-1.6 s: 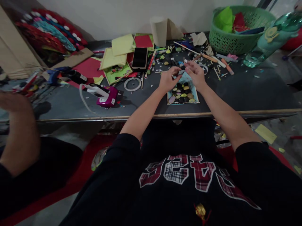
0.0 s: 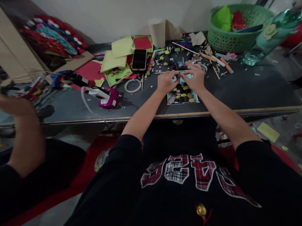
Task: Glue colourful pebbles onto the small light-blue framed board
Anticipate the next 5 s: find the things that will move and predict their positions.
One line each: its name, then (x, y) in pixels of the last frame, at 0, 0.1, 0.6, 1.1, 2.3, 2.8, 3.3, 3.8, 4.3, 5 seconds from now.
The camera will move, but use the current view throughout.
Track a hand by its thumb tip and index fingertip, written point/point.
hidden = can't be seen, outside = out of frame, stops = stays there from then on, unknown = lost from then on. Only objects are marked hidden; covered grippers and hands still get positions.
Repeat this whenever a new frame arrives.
left hand: (177, 78)/(177, 75) (177, 78)/(177, 75) (182, 73)/(179, 71) (180, 72)/(177, 74) (182, 75)/(180, 75) (182, 76)/(181, 75) (181, 74)/(179, 75) (175, 68)/(175, 70) (166, 72)/(168, 70) (173, 70)/(171, 72)
right hand: (178, 72)/(181, 75) (179, 71)/(181, 75) (181, 70)/(181, 70) (182, 74)/(177, 70) (178, 77)/(180, 76) (177, 76)/(180, 76) (178, 74)/(177, 72) (182, 68)/(180, 70) (176, 78)/(176, 78) (176, 82)/(172, 82)

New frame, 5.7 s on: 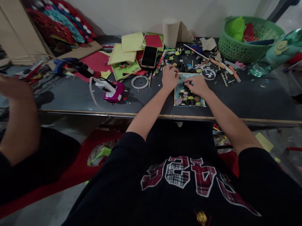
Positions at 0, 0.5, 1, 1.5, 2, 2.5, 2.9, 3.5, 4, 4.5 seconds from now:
white tape roll: (208, 74) (208, 74) hidden hidden hidden hidden hidden hidden hidden (195, 68)
left hand: (181, 71)/(178, 74) (180, 72)/(178, 73) (185, 85)/(188, 85) (191, 82)/(189, 87) (189, 78)/(189, 78) (188, 76)/(189, 77) (186, 75)/(185, 78) (189, 77)/(187, 79) (174, 70)/(173, 72) (172, 68)/(171, 72)
right hand: (184, 84)/(182, 83) (183, 83)/(181, 86) (204, 77)/(201, 75) (203, 77)/(200, 76) (203, 78)/(202, 74) (202, 77)/(200, 76) (203, 78)/(200, 76) (203, 78)/(200, 77) (203, 77)/(200, 77) (197, 75)/(194, 73)

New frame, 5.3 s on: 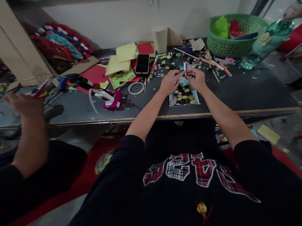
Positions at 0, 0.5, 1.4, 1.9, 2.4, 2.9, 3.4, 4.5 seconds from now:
white tape roll: (185, 68) (186, 68) (182, 73) (187, 71) (192, 69) (196, 67) (192, 69) (196, 67)
left hand: (180, 79)/(185, 72) (184, 81)/(182, 75) (184, 80)/(181, 80) (182, 79)/(181, 81) (181, 79)/(180, 80) (180, 76)/(181, 77) (180, 76)/(182, 75) (167, 75)/(169, 67)
right hand: (184, 76)/(184, 74) (183, 74)/(184, 74) (182, 80)/(182, 80) (178, 77)/(180, 78) (177, 77)/(178, 78) (193, 71)/(194, 71) (182, 76)/(183, 76) (205, 63)/(190, 68)

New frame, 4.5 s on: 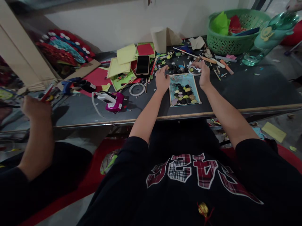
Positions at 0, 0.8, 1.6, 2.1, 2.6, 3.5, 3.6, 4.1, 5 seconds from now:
left hand: (167, 74)/(169, 67) (165, 77)/(166, 72) (168, 72)/(168, 69) (170, 70)/(168, 70) (175, 71)/(172, 70) (176, 73)/(174, 72) (176, 73)/(174, 73) (177, 74)/(175, 73) (177, 75)/(177, 75)
right hand: (205, 61)/(190, 67) (200, 61)/(203, 56) (197, 63)/(201, 59) (195, 66)/(199, 63) (187, 69)/(189, 68) (183, 84)/(183, 75) (183, 83)/(182, 75) (183, 84)/(179, 70) (181, 85)/(181, 71)

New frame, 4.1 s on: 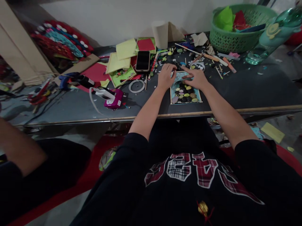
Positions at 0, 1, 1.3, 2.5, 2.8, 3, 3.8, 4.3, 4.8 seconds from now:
left hand: (178, 71)/(176, 70) (179, 72)/(178, 72) (185, 79)/(185, 72) (183, 71)/(185, 67) (184, 72)/(185, 68) stops
right hand: (184, 82)/(181, 68) (182, 83)/(182, 69) (181, 73)/(188, 59) (184, 70)/(184, 73) stops

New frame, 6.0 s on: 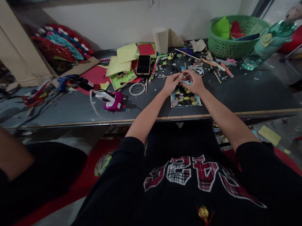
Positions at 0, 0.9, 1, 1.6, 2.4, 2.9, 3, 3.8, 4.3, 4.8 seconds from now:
left hand: (183, 75)/(185, 77) (180, 72)/(179, 72) (181, 71)/(180, 72) (183, 77)/(181, 75) (181, 80)/(180, 78) stops
right hand: (180, 81)/(181, 73) (178, 76)/(180, 76) (179, 74)/(180, 75) (181, 70)/(182, 75) (181, 75)/(181, 76) (182, 76)/(183, 77) (182, 76)/(183, 77) (182, 73)/(184, 75) (182, 74)/(184, 76) (182, 77)/(184, 77)

